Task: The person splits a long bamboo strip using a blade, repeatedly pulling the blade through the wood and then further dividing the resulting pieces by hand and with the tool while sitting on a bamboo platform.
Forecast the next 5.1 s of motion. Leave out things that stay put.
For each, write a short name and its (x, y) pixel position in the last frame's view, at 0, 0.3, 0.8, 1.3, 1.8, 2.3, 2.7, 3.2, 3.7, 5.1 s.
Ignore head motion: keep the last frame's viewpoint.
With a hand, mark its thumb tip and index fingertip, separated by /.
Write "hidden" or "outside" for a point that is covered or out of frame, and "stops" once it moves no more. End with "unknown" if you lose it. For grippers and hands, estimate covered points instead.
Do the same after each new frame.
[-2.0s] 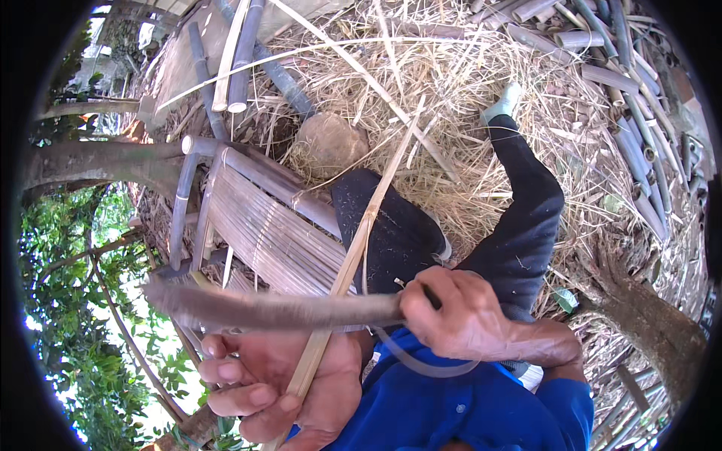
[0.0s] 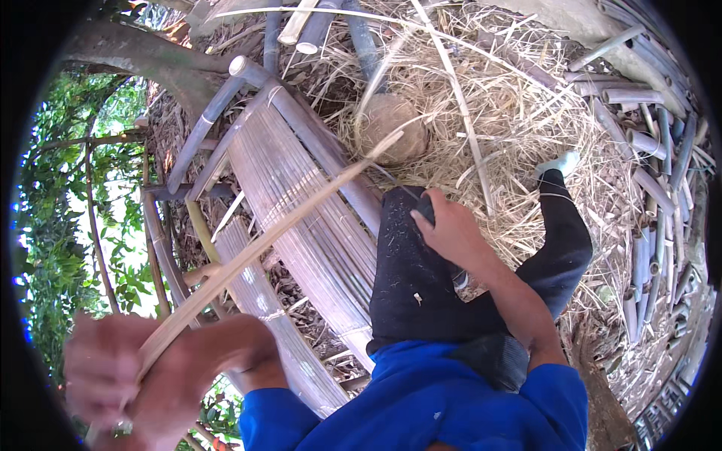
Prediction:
machete with black handle: (395, 183) (388, 199) (313, 219) (373, 144) (410, 140) (369, 145) (404, 129) (328, 180) (372, 144) (357, 159)
long flat bamboo strip: (254, 250) (318, 214) (322, 204) (331, 169) (326, 169) (333, 177) (323, 177) (320, 159) (330, 165) (336, 167)
right hand: (414, 216)/(426, 199) (407, 228)/(419, 206) (390, 212)/(397, 195) (414, 172)/(421, 158) (427, 164)/(436, 156) (405, 168)/(412, 158) (423, 155)/(433, 148) (386, 200)/(393, 177) (407, 173)/(416, 163) (403, 185)/(412, 174)

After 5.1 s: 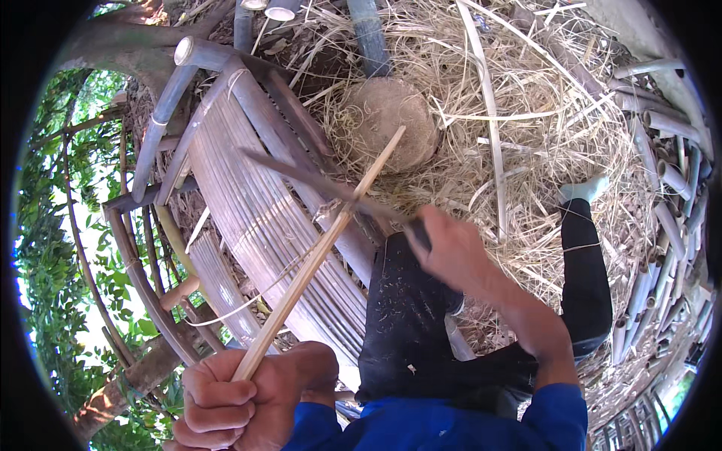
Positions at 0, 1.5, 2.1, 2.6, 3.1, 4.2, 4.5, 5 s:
machete with black handle: (344, 193) (319, 204) (367, 148) (424, 145) (311, 244) (416, 135) (435, 107) (540, 97)
long flat bamboo strip: (305, 273) (277, 275) (286, 245) (256, 257) (286, 284) (255, 272) (227, 378) (325, 331)
left hand: outside outside/(181, 424) (147, 427)/(165, 406) (143, 419)/(150, 393) outside/(219, 441) (165, 440)/(175, 411) (187, 405)/(212, 404) (306, 402)/(288, 396)
right hand: (407, 237)/(421, 223) (387, 246)/(401, 224) (409, 196)/(420, 184) (445, 188)/(456, 175) (377, 272)/(389, 247) (432, 162)/(445, 154) (433, 146)/(438, 153) (481, 147)/(498, 140)

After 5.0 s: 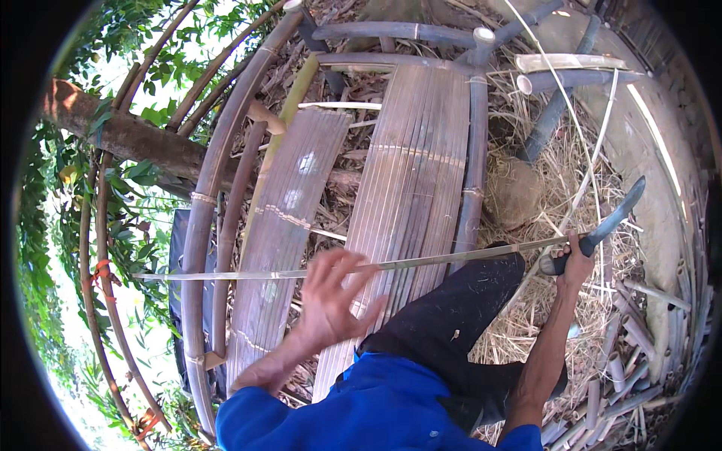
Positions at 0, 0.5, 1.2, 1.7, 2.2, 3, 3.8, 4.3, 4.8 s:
machete with black handle: (606, 227) (543, 208) (510, 205) (509, 205) (510, 206) (564, 250) (596, 191) (588, 195) (623, 238)
long flat bamboo strip: (355, 268) (329, 251) (341, 204) (344, 204) (347, 195) hidden hidden hidden hidden
long bowed bamboo strip: (561, 88) (561, 88) (561, 88) (561, 88) (561, 88) (561, 88) (561, 88) (580, 113) (627, 104)
left hand: (379, 292)/(375, 271) (319, 271)/(319, 260) (340, 218)/(337, 216) (343, 218)/(344, 224) (346, 198)/(345, 207) (336, 205)/(324, 206) (319, 209)/(307, 211) (314, 216)/(301, 218) (436, 177)/(426, 161)
right hand: (572, 229)/(577, 234) (522, 236)/(530, 239) (502, 249)/(512, 246) (501, 250)/(510, 246) (503, 250)/(513, 247) (538, 273)/(542, 279) (583, 211)/(591, 209) (577, 216)/(586, 217) (593, 268)/(604, 272)

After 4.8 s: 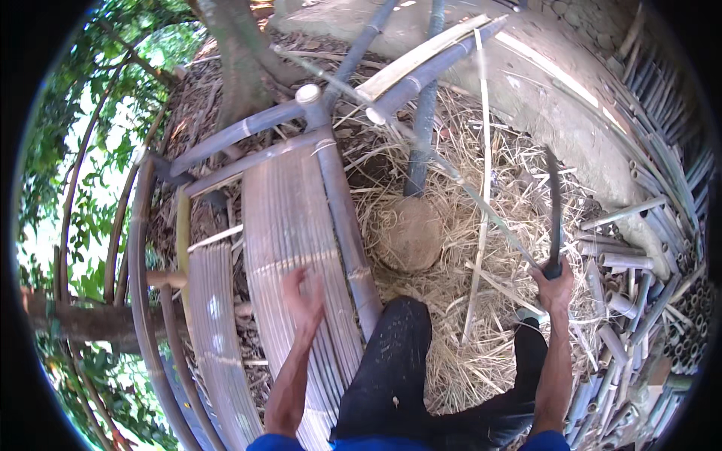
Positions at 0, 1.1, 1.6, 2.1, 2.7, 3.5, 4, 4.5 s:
machete with black handle: (555, 220) (451, 351) (424, 349) (407, 329) (424, 328) (321, 339) (442, 282) (389, 273)
long bowed bamboo strip: (423, 149) (223, 236) (237, 299) (202, 297) (234, 286) (260, 312) (280, 295) (283, 317)
right hand: (533, 271)/(548, 267) (447, 364)/(459, 344) (426, 378)/(434, 360) (419, 381)/(426, 361) (424, 359)/(433, 340) (397, 347)/(413, 335) (440, 300)/(450, 291) (409, 316)/(423, 300)

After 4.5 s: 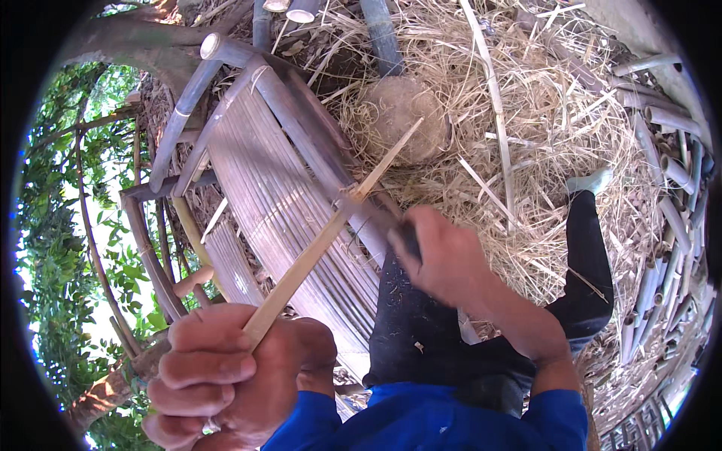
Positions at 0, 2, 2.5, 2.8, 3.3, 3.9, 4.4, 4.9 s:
machete with black handle: (344, 201) (406, 132) (399, 135) (406, 135) (402, 128) (427, 194) (416, 194) (286, 321)
long bowed bamboo strip: (305, 265) hidden hidden (355, 225) (346, 223) (157, 375) (236, 426) (259, 414)
right hand: (393, 248)/(406, 220) (426, 165)/(437, 155) (423, 172)/(434, 160) (424, 173)/(436, 162) (428, 173)/(442, 164) (444, 226)/(451, 208) (446, 250)/(455, 233) (369, 353)/(372, 345)

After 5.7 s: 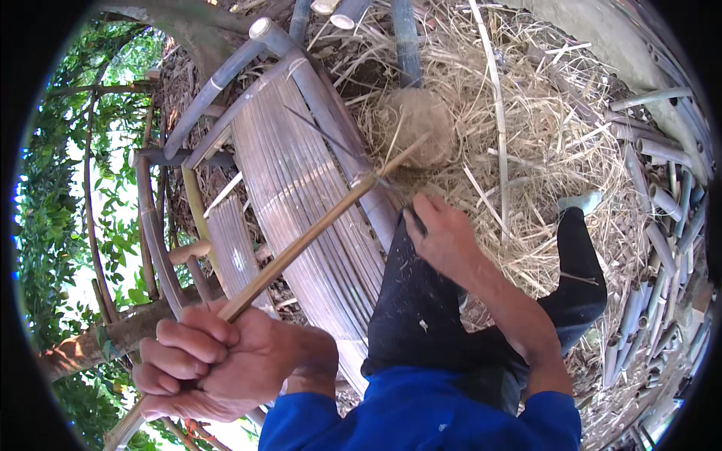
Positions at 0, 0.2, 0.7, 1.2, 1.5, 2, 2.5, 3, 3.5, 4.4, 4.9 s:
machete with black handle: (361, 161) (374, 182) (439, 147) (414, 153) (380, 153) (425, 160) (442, 148) (301, 192) (339, 205) (401, 166) (459, 164)
long bowed bamboo strip: (282, 262) (287, 250) (305, 213) (308, 214) (305, 210) (309, 213) (280, 226) (277, 285) (299, 287) (308, 241) (323, 221)
left hand: (150, 419)/(178, 395) (138, 400)/(168, 384) (100, 355)/(131, 353) (109, 369)/(121, 348) (109, 359)/(118, 339) (106, 358)/(126, 346) (107, 364)/(122, 348) (182, 444)/(183, 393) outside/(205, 417) (164, 423)/(188, 393) (143, 400)/(171, 381)
right hand: (405, 231)/(411, 221) (408, 222)/(414, 212) (450, 178)/(456, 175) (424, 185)/(428, 179) (420, 192)/(426, 188) (435, 180)/(437, 175) (460, 179)/(464, 171) (406, 259)/(419, 251) (412, 253)/(419, 247) (432, 196)/(436, 191) (463, 192)/(468, 184)

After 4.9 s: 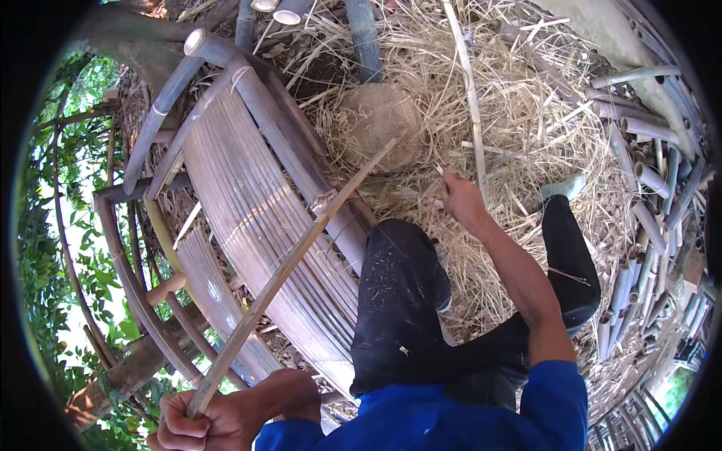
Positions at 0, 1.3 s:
machete with black handle: (429, 163) (327, 220)
long bowed bamboo strip: (280, 277) (270, 392)
right hand: (436, 194)/(440, 185) (390, 285)/(397, 279)

